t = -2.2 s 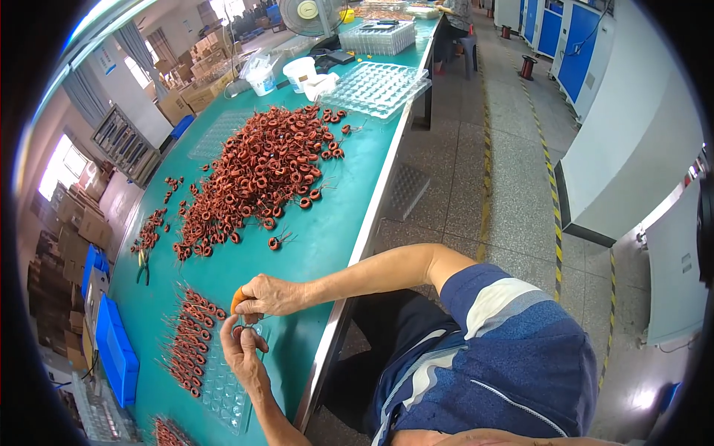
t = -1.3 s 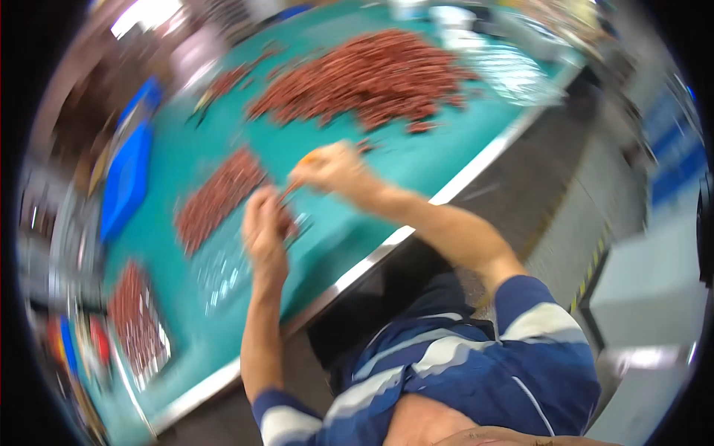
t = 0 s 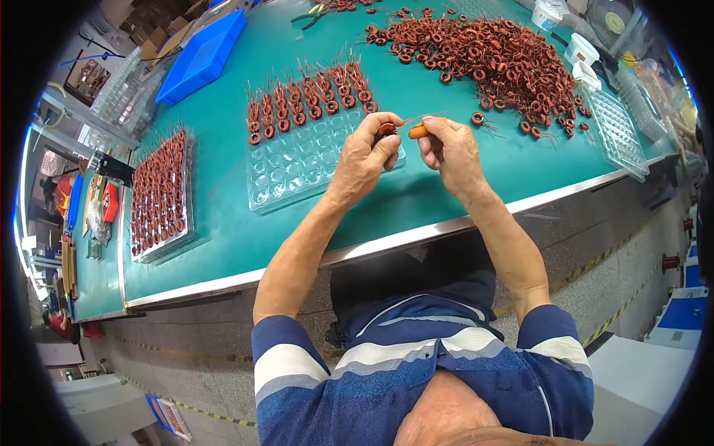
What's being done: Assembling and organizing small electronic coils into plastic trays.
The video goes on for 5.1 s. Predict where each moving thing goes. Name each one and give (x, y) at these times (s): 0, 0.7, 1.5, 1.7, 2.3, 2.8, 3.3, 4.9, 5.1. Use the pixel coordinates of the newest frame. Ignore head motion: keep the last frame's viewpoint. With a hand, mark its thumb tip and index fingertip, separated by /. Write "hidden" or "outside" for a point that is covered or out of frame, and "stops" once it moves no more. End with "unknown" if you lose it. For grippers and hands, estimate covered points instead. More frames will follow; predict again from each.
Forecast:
copper wire ring coil: (386, 132) (397, 134) (400, 141) (378, 159) (393, 167) (390, 151) (380, 151) (414, 156) (413, 164)
left hand: (396, 138)/(398, 127) (406, 137)/(411, 137) (397, 133)/(395, 127) (381, 154)/(382, 150) (393, 181)/(401, 165) (389, 147)/(392, 140) (376, 144)/(385, 143) (388, 152)/(395, 125) outside
right hand: (428, 117)/(414, 131) (436, 119)/(433, 122) (411, 127)/(405, 139) (395, 143)/(387, 154) (408, 163)/(407, 168) (413, 149)/(409, 156) (395, 147)/(394, 150) (435, 145)/(446, 118) (434, 152)/(444, 127)

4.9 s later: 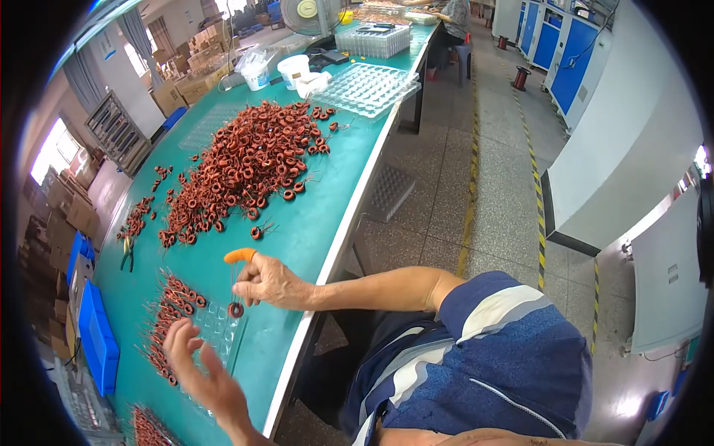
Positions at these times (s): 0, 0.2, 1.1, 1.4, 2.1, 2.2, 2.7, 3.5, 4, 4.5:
copper wire ring coil: (235, 310) (243, 311) (255, 317) (255, 323) (254, 324) (250, 324) (256, 330) (269, 335) (272, 337) (268, 341)
left hand: (200, 341)/(188, 324) outside unknown
right hand: (235, 291)/(229, 264) (242, 294)/(235, 268) (255, 297)/(248, 271) (255, 307)/(244, 281) (243, 309)/(234, 282) (245, 298)/(238, 270) (261, 322)/(246, 303) (257, 311)/(247, 294) (248, 307)/(248, 310) (248, 329)/(244, 318)

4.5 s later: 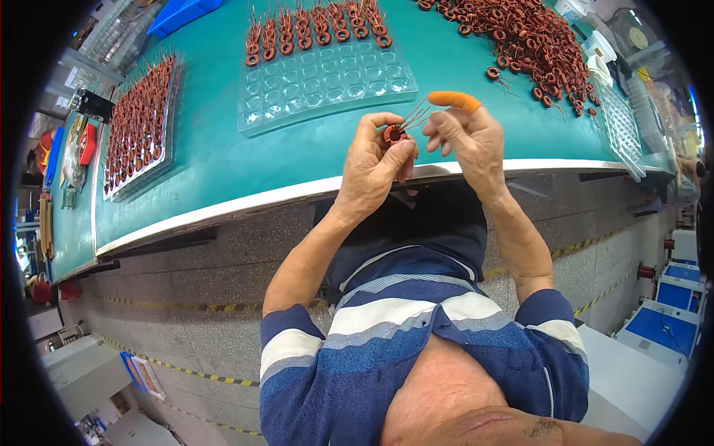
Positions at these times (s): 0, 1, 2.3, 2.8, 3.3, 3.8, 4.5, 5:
copper wire ring coil: (394, 135) (366, 44) stops
copper wire ring coil: (492, 74) (492, 74) (409, 127) (411, 125) (399, 120) (402, 111) (419, 134) (422, 136)
left hand: (409, 141)/(401, 122) (409, 144)/(402, 121) (390, 113)/(406, 118) (394, 111)/(406, 112) (396, 121)/(397, 104) (425, 116)/(426, 102) (413, 126)/(415, 126) (419, 131)/(416, 120)
right hand: (437, 112)/(433, 100) (400, 12)/outside (415, 119)/(416, 107) (417, 137)/(427, 135) (426, 107)/(420, 96) (451, 110)/(434, 110) (449, 109)/(437, 117) (460, 114)/(446, 115)

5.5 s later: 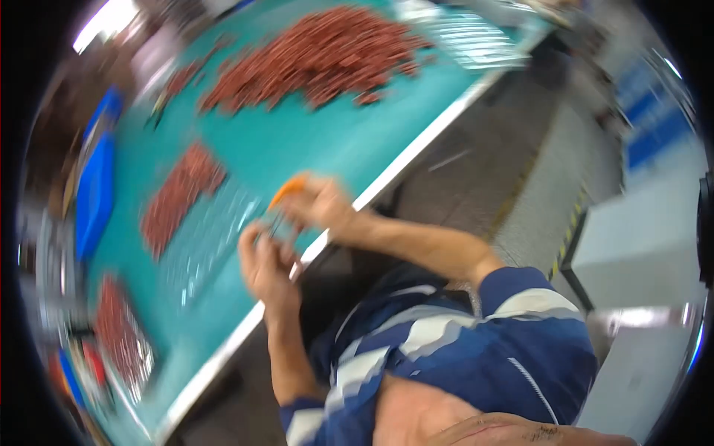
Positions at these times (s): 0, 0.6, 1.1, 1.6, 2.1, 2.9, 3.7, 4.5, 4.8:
copper wire ring coil: (268, 240) hidden hidden (261, 268) (242, 270) (248, 277) (250, 279) (252, 262) (192, 206)
left hand: (258, 238)/(262, 226) (274, 258)/(265, 243) (272, 281)/(266, 277) (273, 268)/(256, 264) (239, 266)/(241, 247) (245, 271)/(253, 262) (248, 281)/(248, 268) (259, 274)/(246, 261) (255, 271)/(241, 260)
right hand: (281, 203)/(274, 201) (268, 224)/(274, 234) (264, 250)/(276, 252) (257, 251)/(263, 250) (244, 257)/(248, 257) (240, 238)/(240, 238) (255, 269)/(247, 248) (247, 241)/(242, 232) (189, 192)/(185, 189)

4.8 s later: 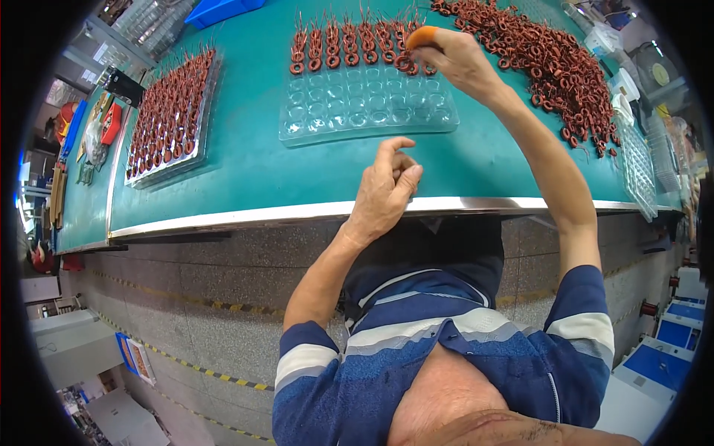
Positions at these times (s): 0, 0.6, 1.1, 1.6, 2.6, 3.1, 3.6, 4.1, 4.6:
copper wire ring coil: (404, 62) (391, 69) stops
copper wire ring coil: hidden hidden hidden hidden hidden (429, 87) (424, 76) (403, 60) (417, 72)
left hand: (416, 167)/(408, 145) (406, 173)/(406, 153) (409, 170)/(411, 161) (401, 167)/(403, 160) (413, 72)/(416, 73) (425, 80)/(434, 81) (418, 70)/(425, 74) (416, 66)/(417, 52) (426, 78)/(426, 66)
right hand: (416, 51)/(411, 45) (435, 30)/(426, 11) (516, 79)/(515, 69) (479, 58)/(482, 52) (418, 96)/(421, 65) (451, 66)/(441, 60) (446, 71)/(442, 73) (464, 59)/(447, 59) (466, 61)/(446, 79)

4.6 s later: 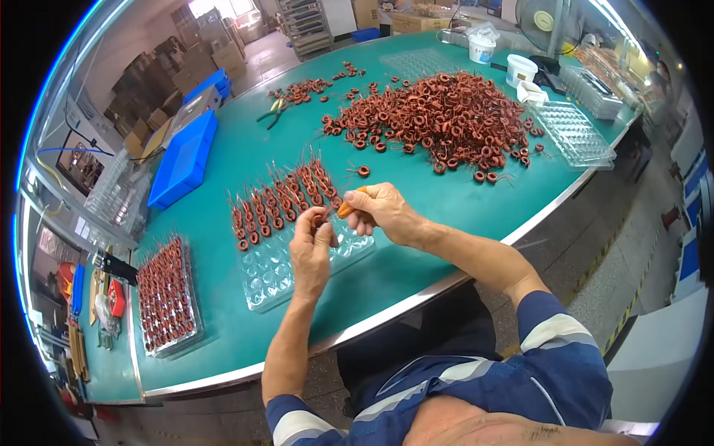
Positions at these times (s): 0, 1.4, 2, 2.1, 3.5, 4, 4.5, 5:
copper wire ring coil: (319, 221) (340, 233) (342, 223) (341, 220) (320, 241) (344, 221) (345, 229) (344, 221)
left hand: (329, 220)/(326, 208) (329, 214)/(353, 236) (343, 216)/(350, 217) (340, 214)/(346, 215) (331, 245)/(323, 230) (337, 220)/(335, 204) (341, 219)/(348, 217) (339, 210)/(340, 211)
right hand: (349, 190)/(344, 212) (353, 187)/(343, 194) (365, 181)/(358, 186) (365, 180)/(359, 185) (335, 230)/(340, 231) (348, 210)/(347, 210) (347, 209)/(345, 208) (351, 199)/(354, 193)

